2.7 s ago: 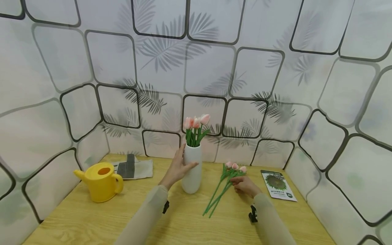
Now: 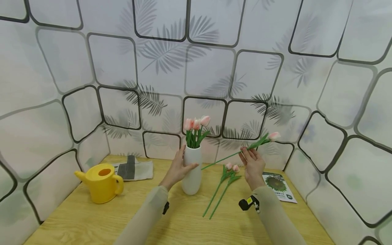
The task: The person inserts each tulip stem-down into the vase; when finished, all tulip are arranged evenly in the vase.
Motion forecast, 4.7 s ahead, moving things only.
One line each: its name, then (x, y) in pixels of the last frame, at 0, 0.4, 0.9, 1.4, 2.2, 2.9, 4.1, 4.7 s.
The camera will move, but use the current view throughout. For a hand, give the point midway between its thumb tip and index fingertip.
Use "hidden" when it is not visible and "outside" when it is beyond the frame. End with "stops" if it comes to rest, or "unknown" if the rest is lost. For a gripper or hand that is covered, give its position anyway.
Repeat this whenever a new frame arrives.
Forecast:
pale pink tulip: (243, 151) (245, 145) (242, 137) (238, 128) (230, 122) (211, 126) (189, 140) (189, 139)
right hand: (246, 147) (250, 141) (246, 133) (238, 126) (228, 121) (208, 129) (190, 140) (198, 140)

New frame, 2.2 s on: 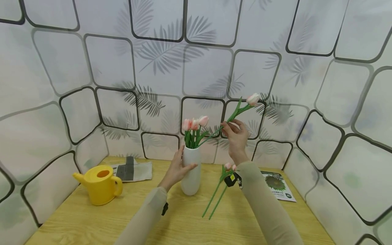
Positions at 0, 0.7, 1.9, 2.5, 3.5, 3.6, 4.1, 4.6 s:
pale pink tulip: (228, 122) (210, 126) (187, 140) stops
right hand: (226, 121) (207, 129) (189, 140) (196, 140) (214, 161) (216, 163) (225, 174) (228, 184)

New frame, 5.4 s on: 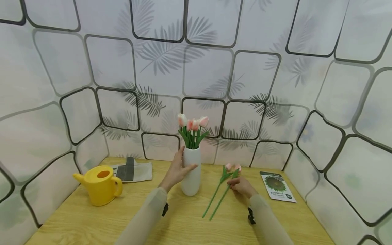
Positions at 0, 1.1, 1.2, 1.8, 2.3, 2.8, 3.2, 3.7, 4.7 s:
pink tulip: (225, 192) (232, 178) (233, 176) (237, 162) (242, 146) (242, 133) (239, 127) (229, 121) (212, 128)
right hand: (230, 185) (237, 171) (237, 169) (242, 156) (247, 141) (241, 128) (235, 124) (224, 121) (211, 129)

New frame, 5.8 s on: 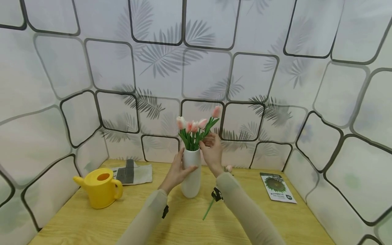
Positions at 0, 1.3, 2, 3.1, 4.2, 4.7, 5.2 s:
pale pink tulip: (212, 203) (212, 203) (212, 203) (212, 203) (218, 191) (221, 187) (223, 182)
right hand: (203, 138) (198, 144) (202, 149) (219, 177) (225, 185) (226, 180) (229, 174)

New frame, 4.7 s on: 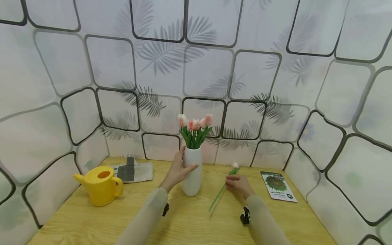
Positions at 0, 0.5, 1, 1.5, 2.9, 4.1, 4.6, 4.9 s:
pale pink tulip: (224, 188) (226, 182) (233, 171) (243, 161) (247, 125) (216, 125) (208, 128) (202, 133)
right hand: (226, 179) (230, 173) (236, 164) (246, 155) (244, 123) (211, 127) (203, 134) (199, 137)

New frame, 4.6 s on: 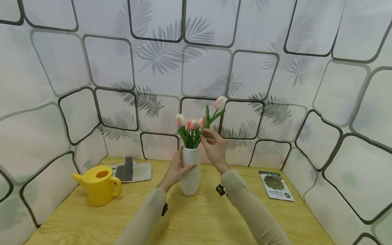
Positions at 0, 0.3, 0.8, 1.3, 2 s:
pale pink tulip: (205, 127) (199, 132) (195, 136) (192, 143) (193, 143)
right hand: (201, 133) (197, 136) (195, 138) (196, 139) (203, 146)

